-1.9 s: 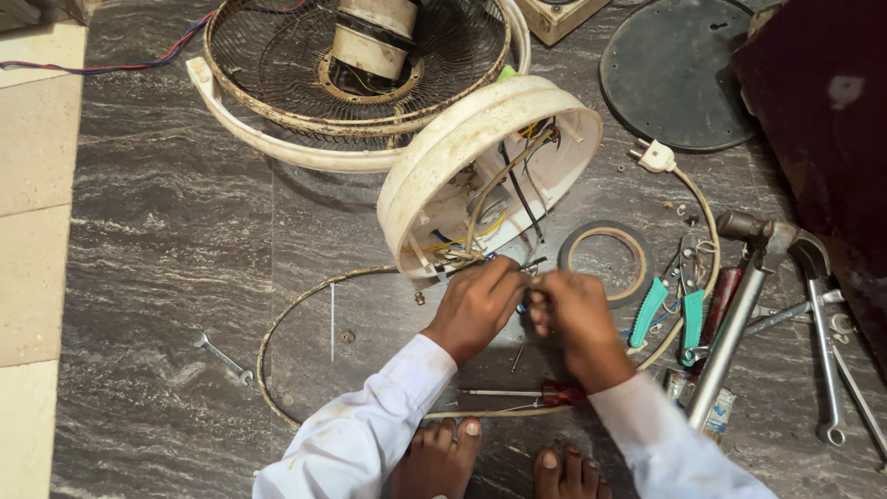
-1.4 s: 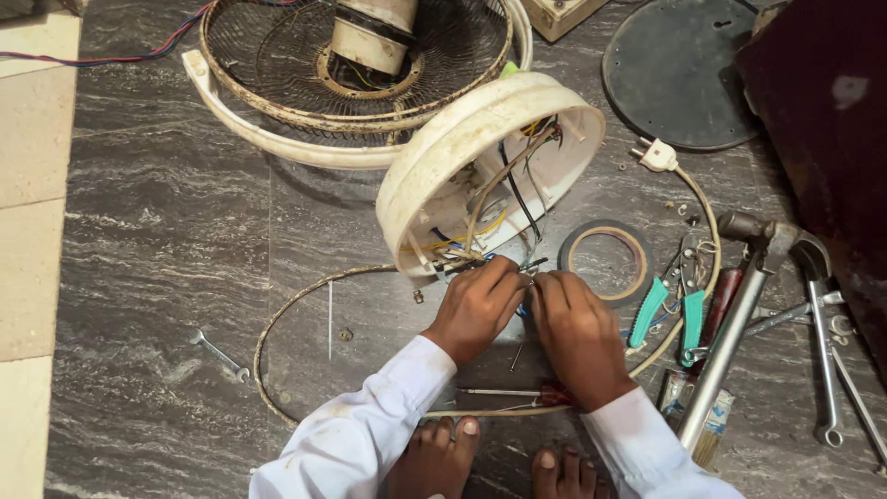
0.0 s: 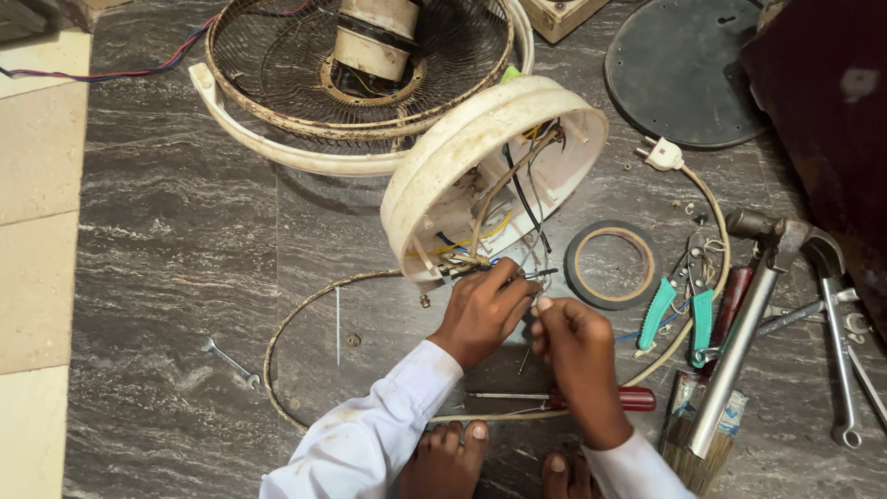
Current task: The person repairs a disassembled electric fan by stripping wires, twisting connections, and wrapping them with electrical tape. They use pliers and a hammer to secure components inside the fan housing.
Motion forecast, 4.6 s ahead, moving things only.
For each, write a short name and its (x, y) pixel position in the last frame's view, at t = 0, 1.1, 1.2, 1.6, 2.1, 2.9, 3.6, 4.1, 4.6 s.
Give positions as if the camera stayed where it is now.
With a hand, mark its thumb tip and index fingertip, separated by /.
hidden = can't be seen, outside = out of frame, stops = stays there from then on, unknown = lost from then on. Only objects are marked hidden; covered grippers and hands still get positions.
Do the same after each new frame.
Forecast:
bundle of thin fan wires: (535, 288) (534, 289) (536, 288) (540, 290) (544, 286) (534, 283) (539, 278) (545, 262) (547, 232)
left hand: (529, 300)/(532, 288) (529, 297)/(538, 286) (535, 295)/(536, 285) (539, 295)/(535, 287) (536, 286)/(534, 279) (532, 285)/(535, 275) (533, 279)/(533, 268) (537, 276)/(539, 263) (539, 241)/(535, 238)
right hand: (543, 306)/(539, 318) (547, 305)/(551, 295) (545, 301)/(553, 296) (544, 299)/(545, 303) (549, 299)/(557, 292) (545, 296)/(551, 289) (550, 281)/(541, 274) (548, 271)/(552, 271) (552, 242)/(564, 231)

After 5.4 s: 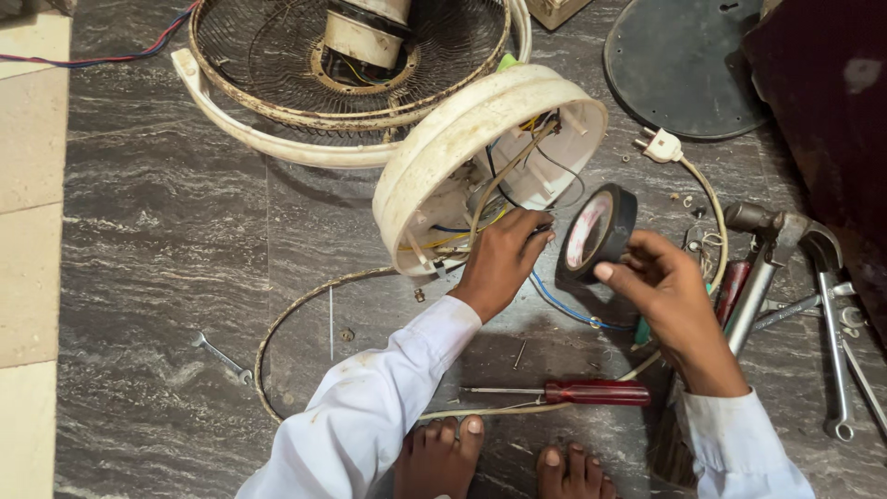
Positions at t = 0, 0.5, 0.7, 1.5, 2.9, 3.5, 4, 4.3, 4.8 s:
black electrical tape roll: (597, 234) (610, 233) (601, 241) (601, 239) (611, 242) (617, 227) (610, 224) (613, 230) (588, 249)
bundle of thin fan wires: (541, 226) (535, 224) (513, 245) (513, 245) (513, 245) (513, 245) (513, 245) (521, 249) (516, 253)
left hand: (550, 236)/(547, 222) (548, 248)/(545, 231) (561, 263)/(562, 240) (568, 248)/(568, 237) (572, 287)/(569, 279) (574, 303)/(568, 292) (583, 313)/(548, 296) (529, 274)/(520, 253) (526, 264)/(513, 258)
right hand: (601, 269)/(602, 242) (600, 275)/(600, 244) (587, 284)/(591, 248) (578, 270)/(585, 240) (596, 273)/(602, 236) (604, 269)/(606, 231) (599, 272)/(602, 232) (603, 274)/(608, 235) (576, 281)/(581, 250)

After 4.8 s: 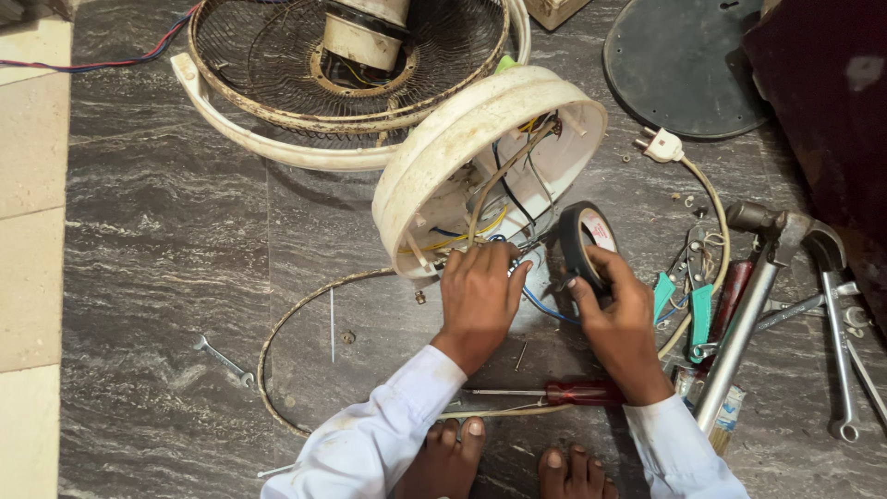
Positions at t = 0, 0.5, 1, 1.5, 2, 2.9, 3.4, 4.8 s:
bundle of thin fan wires: (517, 254) (527, 251) (533, 249) (539, 254) stops
left hand: (527, 264)/(514, 259) (521, 261)/(516, 255) (528, 260)/(536, 241) (530, 257)/(535, 249) (527, 256)/(527, 242) (529, 265)/(535, 253) stops
right hand: (577, 281)/(582, 250) (557, 274)/(570, 251) (548, 278)/(575, 244) (550, 275)/(579, 245) (547, 268)/(572, 240) (541, 264)/(568, 239) (541, 272)/(560, 236) (544, 264)/(549, 239)

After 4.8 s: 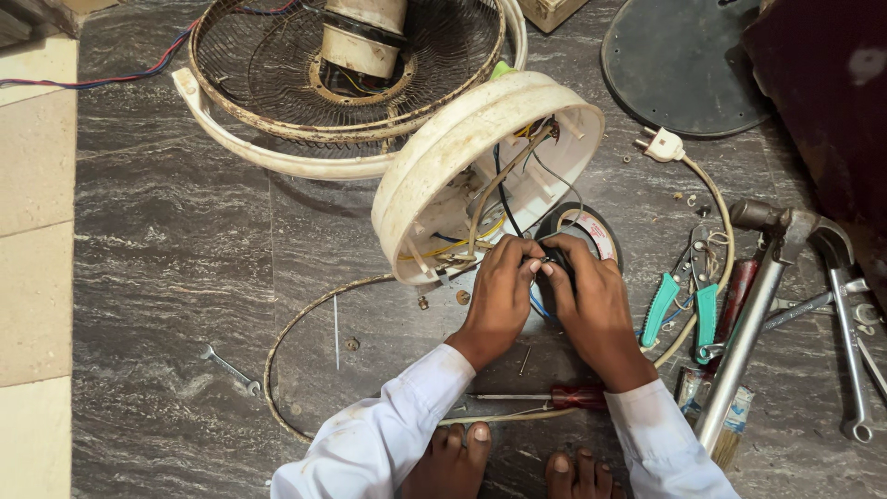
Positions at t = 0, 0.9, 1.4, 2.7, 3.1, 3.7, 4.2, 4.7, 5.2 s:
black electrical tape roll: (581, 243) (582, 242) (585, 230) (579, 271) (594, 237) (578, 234) (585, 240) (561, 296) (575, 280)
left hand: (533, 261)/(535, 253) (537, 285)/(547, 280) (539, 281)/(533, 274) (539, 262)/(537, 255) (538, 269)/(535, 263) (538, 287)/(538, 282) (534, 273)/(523, 256) (525, 262)/(534, 249) (537, 252)/(536, 251)
right hand: (548, 266)/(552, 241) (550, 241)/(547, 242) (561, 288)/(555, 257) (552, 307)/(568, 273) (556, 272)/(563, 251) (545, 247)/(542, 232) (593, 285)/(564, 275) (568, 352)/(559, 331) (550, 308)/(556, 278)

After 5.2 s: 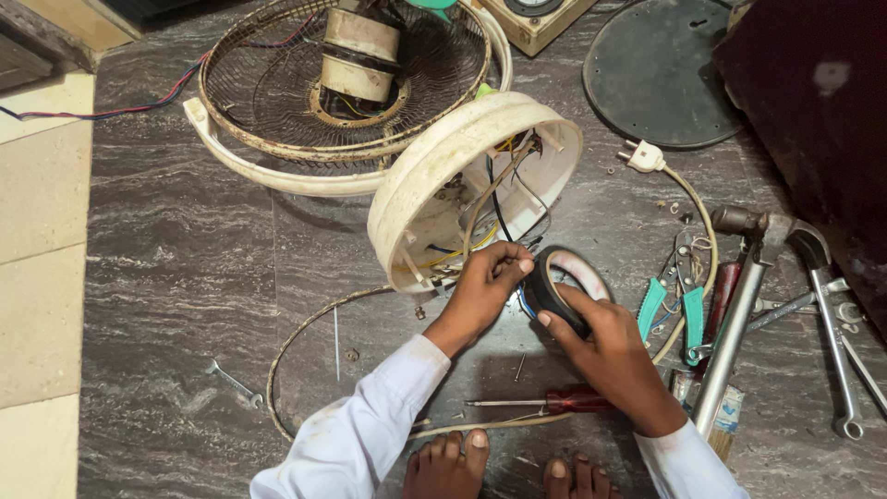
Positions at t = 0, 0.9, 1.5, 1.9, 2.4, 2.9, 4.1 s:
black electrical tape roll: (570, 290) (565, 239) (551, 227) (566, 267) (570, 284) (567, 256) (570, 264)
bundle of thin fan wires: (529, 255) (537, 275) (519, 259) (515, 249) (528, 248) (538, 240) (518, 242)
left hand: (533, 264)/(532, 263) (533, 283)/(535, 275) (529, 272)/(516, 242) (519, 279)/(521, 263) (516, 265)/(527, 244) (538, 245)/(533, 241) (521, 271)/(515, 240)
right hand: (546, 317)/(552, 289) (560, 283)/(548, 254) (533, 276)/(539, 262) (555, 303)/(544, 314) (557, 302)/(566, 318) (543, 281)/(549, 264) (555, 322)/(545, 303)

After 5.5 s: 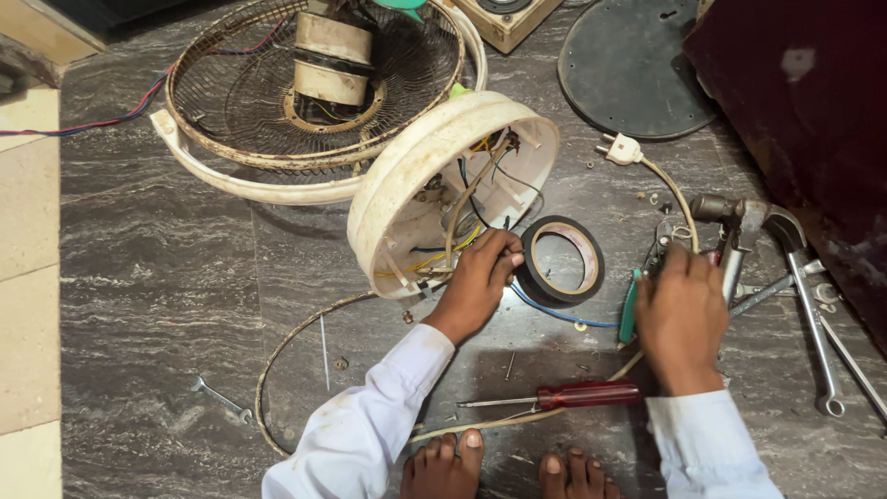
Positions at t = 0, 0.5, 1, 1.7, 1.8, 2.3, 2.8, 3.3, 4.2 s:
teal-handled wire stripper pliers: (649, 287) (628, 301) (643, 304) (671, 303) (681, 299) (652, 300) (673, 294) (725, 275) (695, 279)
right hand: (634, 277)/(661, 247) (610, 305)/(637, 288) (637, 292)/(653, 253) (658, 294)/(668, 281) (650, 294)/(666, 291) (632, 304)/(651, 280) (676, 297)/(662, 294) (692, 307)/(712, 296) (672, 291)/(669, 284)

